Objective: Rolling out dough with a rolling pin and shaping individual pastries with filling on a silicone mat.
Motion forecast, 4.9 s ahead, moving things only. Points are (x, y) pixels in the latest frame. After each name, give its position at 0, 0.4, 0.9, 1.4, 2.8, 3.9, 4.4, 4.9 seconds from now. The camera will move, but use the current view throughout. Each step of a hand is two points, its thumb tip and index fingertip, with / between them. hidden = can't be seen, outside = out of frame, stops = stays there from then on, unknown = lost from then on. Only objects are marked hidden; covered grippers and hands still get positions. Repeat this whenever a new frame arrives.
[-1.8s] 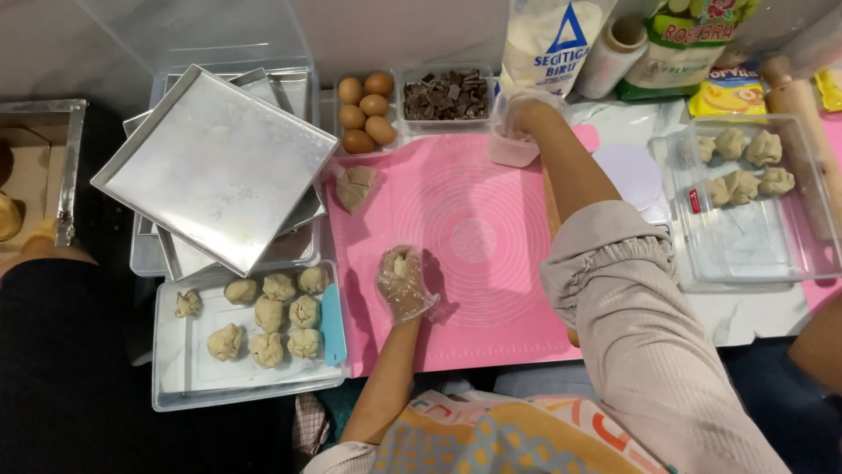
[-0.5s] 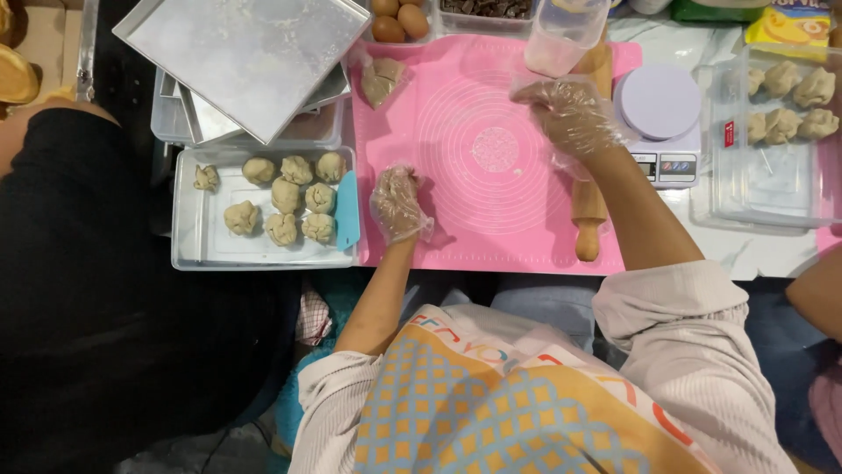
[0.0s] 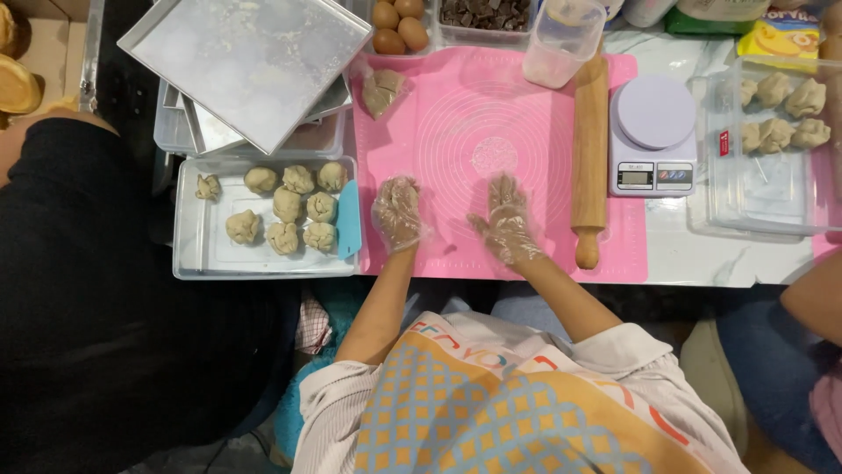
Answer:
pale dough ball: (399, 200) (397, 201) (446, 188) (481, 199) (484, 202) (490, 204) hidden hidden
left hand: (401, 181)/(412, 181) (399, 184)/(409, 183) (414, 167)/(449, 163) (455, 186)/(480, 183) (479, 181)/(486, 166) (450, 179)/(441, 160) (437, 188)/(439, 179) (445, 196)/(453, 193)
right hand: (469, 207)/(493, 172) (474, 178)/(484, 144) (503, 183)/(492, 169) (487, 190)/(480, 171) (496, 201)/(496, 183) (475, 219)/(484, 186) (475, 223)/(480, 189) (469, 216)/(484, 184)

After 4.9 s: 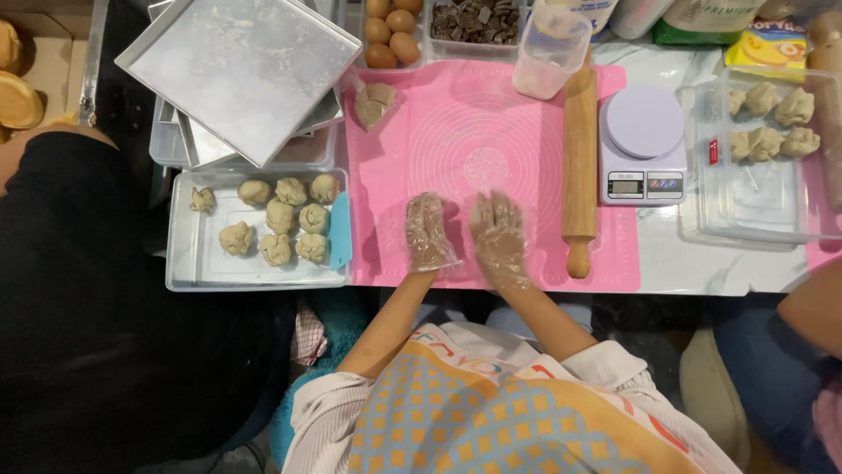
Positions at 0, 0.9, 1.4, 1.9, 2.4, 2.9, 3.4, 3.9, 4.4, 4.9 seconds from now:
pale dough ball: hidden (484, 194) (476, 200) (458, 209) (450, 213) (456, 222) (454, 223) (453, 219) (456, 217) (454, 225)
left hand: (440, 204)/(448, 201) (444, 202)/(438, 183) (453, 196)/(456, 187) (446, 187)/(464, 192) (434, 180)/(469, 186) (475, 210)/(479, 207) (451, 192)/(470, 192) (445, 192)/(463, 196) (451, 198)/(462, 208) (459, 204)/(467, 204)
right hand: (465, 223)/(480, 192) (494, 190)/(494, 166) (463, 207)/(470, 181) (460, 224)/(471, 204) (466, 225)/(467, 211) (458, 233)/(456, 224) (465, 225)/(465, 214) (463, 225)/(464, 213) (462, 221)/(462, 214) (458, 231)/(460, 224)

